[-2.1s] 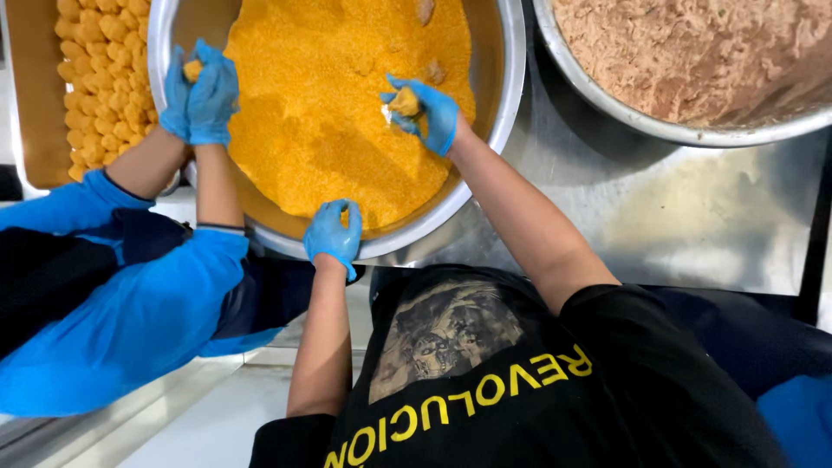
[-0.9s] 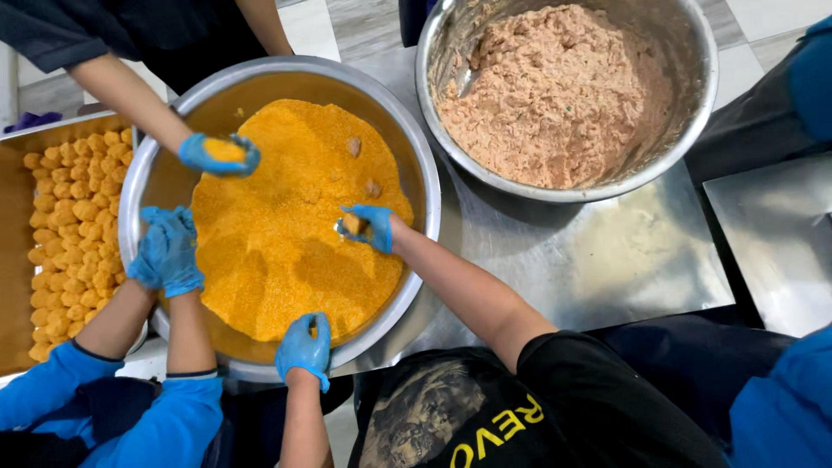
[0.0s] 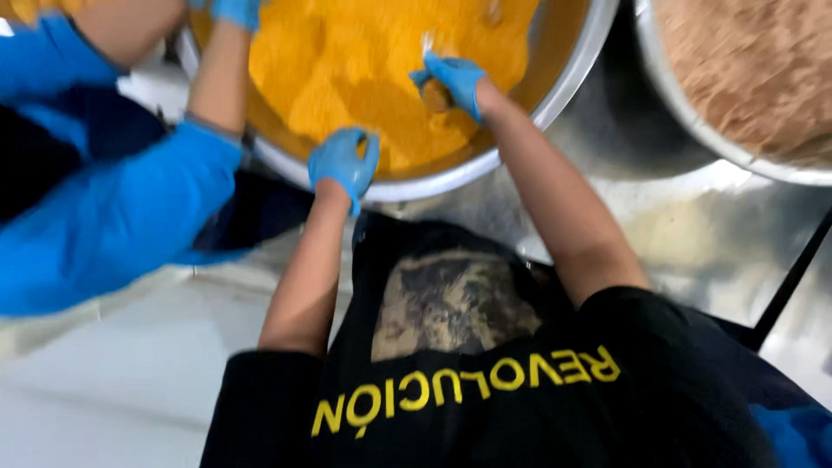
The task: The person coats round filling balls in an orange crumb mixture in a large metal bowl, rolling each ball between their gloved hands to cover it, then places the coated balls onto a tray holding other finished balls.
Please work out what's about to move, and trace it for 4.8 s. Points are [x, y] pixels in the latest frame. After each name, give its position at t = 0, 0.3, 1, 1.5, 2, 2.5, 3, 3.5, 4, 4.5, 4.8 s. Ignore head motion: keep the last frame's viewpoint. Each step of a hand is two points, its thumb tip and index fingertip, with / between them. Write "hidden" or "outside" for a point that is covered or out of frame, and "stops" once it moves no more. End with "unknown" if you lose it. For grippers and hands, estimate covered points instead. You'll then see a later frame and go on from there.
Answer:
round crumb-coated filling ball: [435, 96] [386, 124] [382, 115] [380, 112] [383, 110] [386, 107] [390, 105] [407, 58] [415, 26] [476, 19] [475, 10]
left hand: [377, 138]/[364, 138] [377, 136]/[359, 132] [333, 51]/[378, 72] [352, 69]/[350, 94] [378, 88]/[350, 89] [375, 56]/[374, 78] [377, 41]/[410, 53] [394, 103]/[386, 84] [382, 117]/[366, 102] [385, 118]/[371, 111] [384, 118]/[369, 113]
right hand: [426, 54]/[413, 78] [395, 49]/[395, 61] [373, 60]/[367, 83] [389, 82]/[398, 85] [370, 98]/[391, 101] [363, 65]/[373, 55] [370, 62]/[370, 77] [397, 15]/[382, 37] outside outside outside

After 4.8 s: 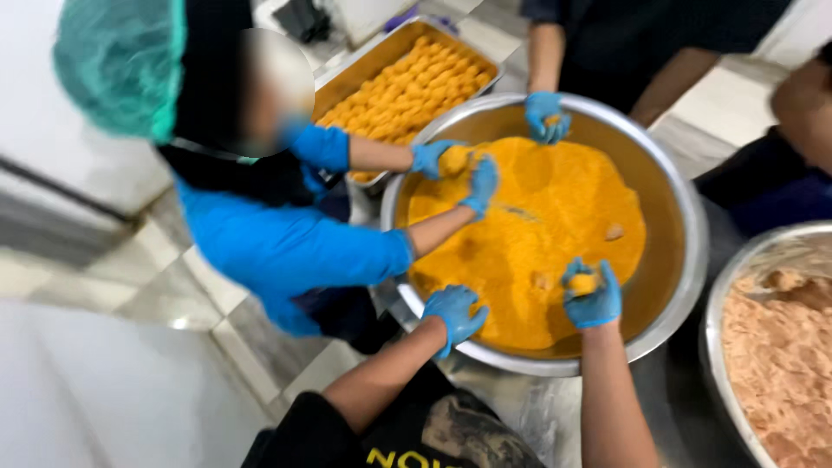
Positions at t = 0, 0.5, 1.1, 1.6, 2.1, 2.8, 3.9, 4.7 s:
round crumb-coated filling ball: [584, 283] [579, 289] [590, 297] [598, 310] [571, 299] [574, 301] [584, 300] [583, 299]
left hand: [485, 313]/[473, 303] [481, 317]/[468, 308] [474, 320]/[466, 317] [475, 322]/[465, 321] [478, 322]/[467, 319] [479, 321]/[466, 318] [481, 317]/[469, 312] [481, 317]/[470, 310]
right hand: [599, 257]/[570, 258] [601, 264]/[576, 263] [618, 281]/[594, 272] [618, 292]/[595, 286] [601, 282]/[570, 278] [602, 285]/[581, 281] [613, 282]/[593, 280] [605, 280]/[583, 278]

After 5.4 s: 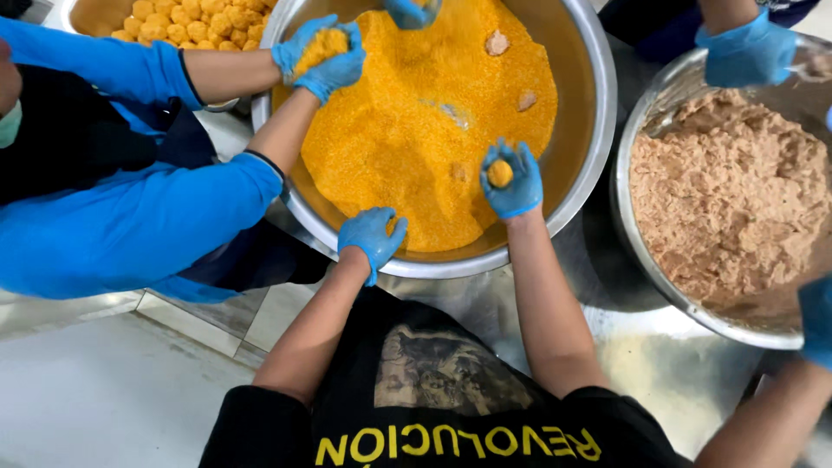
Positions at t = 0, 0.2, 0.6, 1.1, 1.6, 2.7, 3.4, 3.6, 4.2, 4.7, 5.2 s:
round crumb-coated filling ball: [499, 173] [500, 169] [508, 176] [492, 181] [432, 229] [431, 224] [430, 231] [427, 235] [419, 245] [425, 219] [417, 235]
left hand: [405, 224]/[393, 216] [403, 222]/[392, 216] [403, 226]/[390, 217] [404, 228]/[389, 218] [409, 182]/[378, 184] [398, 160]/[431, 167] [422, 181]/[420, 202] [412, 186]/[400, 197] [421, 179]/[418, 173] [409, 166]/[418, 179] [414, 182]/[394, 189]
right hand: [522, 148]/[497, 146] [520, 146]/[494, 146] [522, 152]/[502, 155] [512, 152]/[491, 157] [448, 174]/[451, 193] [452, 164]/[426, 179] [437, 192]/[424, 218] [449, 173]/[430, 204] [436, 182]/[419, 200] [437, 184]/[419, 192] [434, 186]/[440, 202]

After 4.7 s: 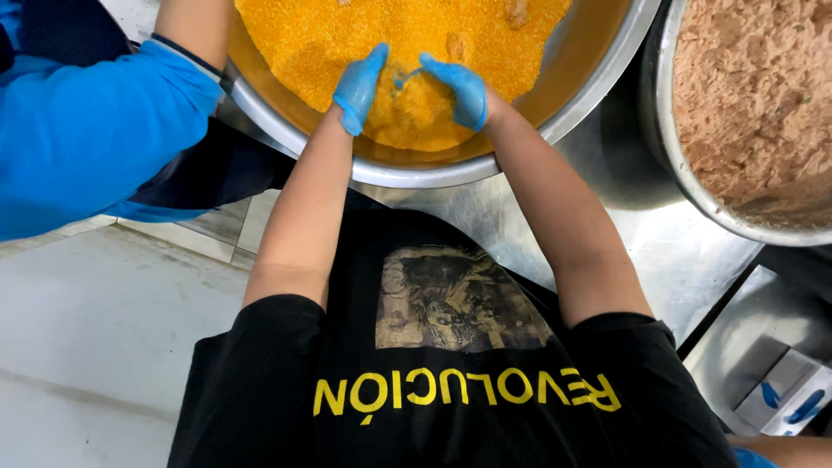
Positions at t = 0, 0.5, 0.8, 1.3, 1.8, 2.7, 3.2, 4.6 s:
round crumb-coated filling ball: [415, 107] [407, 128] [402, 140] hidden hidden hidden [447, 103] [540, 40]
left hand: [391, 33]/[404, 52] [398, 57]/[375, 68] [412, 61]/[407, 56] [387, 33]/[414, 37] [400, 72]/[369, 77] [394, 35]/[429, 41] [418, 58]/[429, 71] [415, 96]/[390, 85]
right hand: [428, 58]/[406, 71] [424, 62]/[432, 83] [416, 83]/[417, 91] [440, 52]/[414, 60] [432, 59]/[416, 84] [450, 40]/[422, 48] [440, 59]/[432, 92] outside/[524, 9]

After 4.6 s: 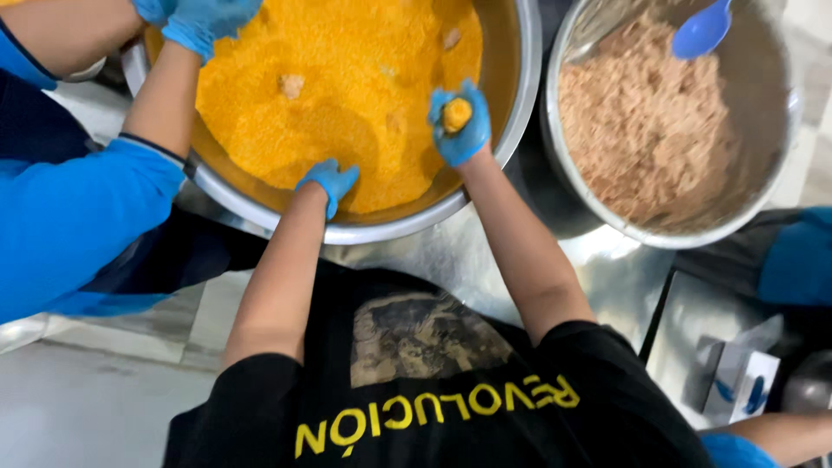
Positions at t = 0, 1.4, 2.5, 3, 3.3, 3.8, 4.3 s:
round crumb-coated filling ball: [456, 114] [447, 127] [431, 108] [448, 106] [367, 168] [347, 173] [337, 175]
left hand: [360, 169]/[337, 162] [350, 193]/[333, 189] [348, 189]/[332, 186] [347, 186]/[329, 184] [336, 135]/[372, 143] [332, 133]/[348, 155] [332, 139]/[340, 143]
right hand: [464, 82]/[439, 93] [466, 94]/[454, 98] [457, 70]/[416, 86] [466, 68]/[446, 84] [408, 106]/[385, 122] [412, 162]/[410, 145] [381, 193]/[394, 190]

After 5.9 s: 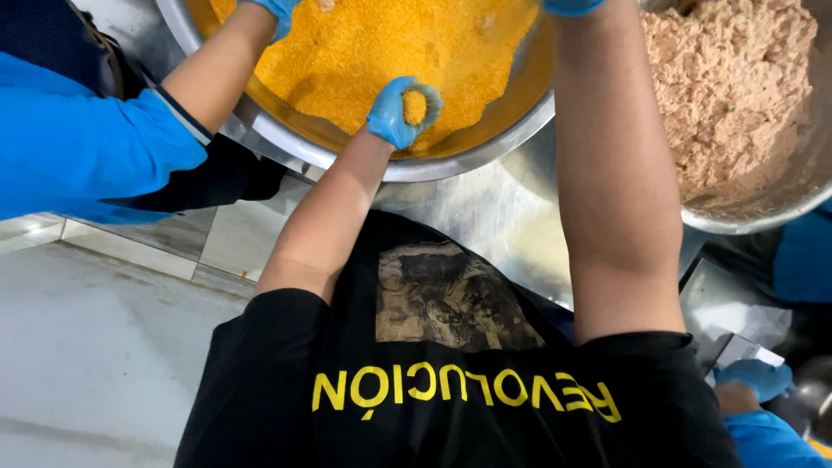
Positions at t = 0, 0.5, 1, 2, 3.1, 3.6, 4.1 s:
round crumb-coated filling ball: [413, 107] [420, 109] [420, 115] [402, 89] outside hidden hidden
left hand: [418, 71]/[432, 81] [417, 74]/[439, 79] [423, 79]/[431, 83] [385, 46]/[413, 54] outside unknown

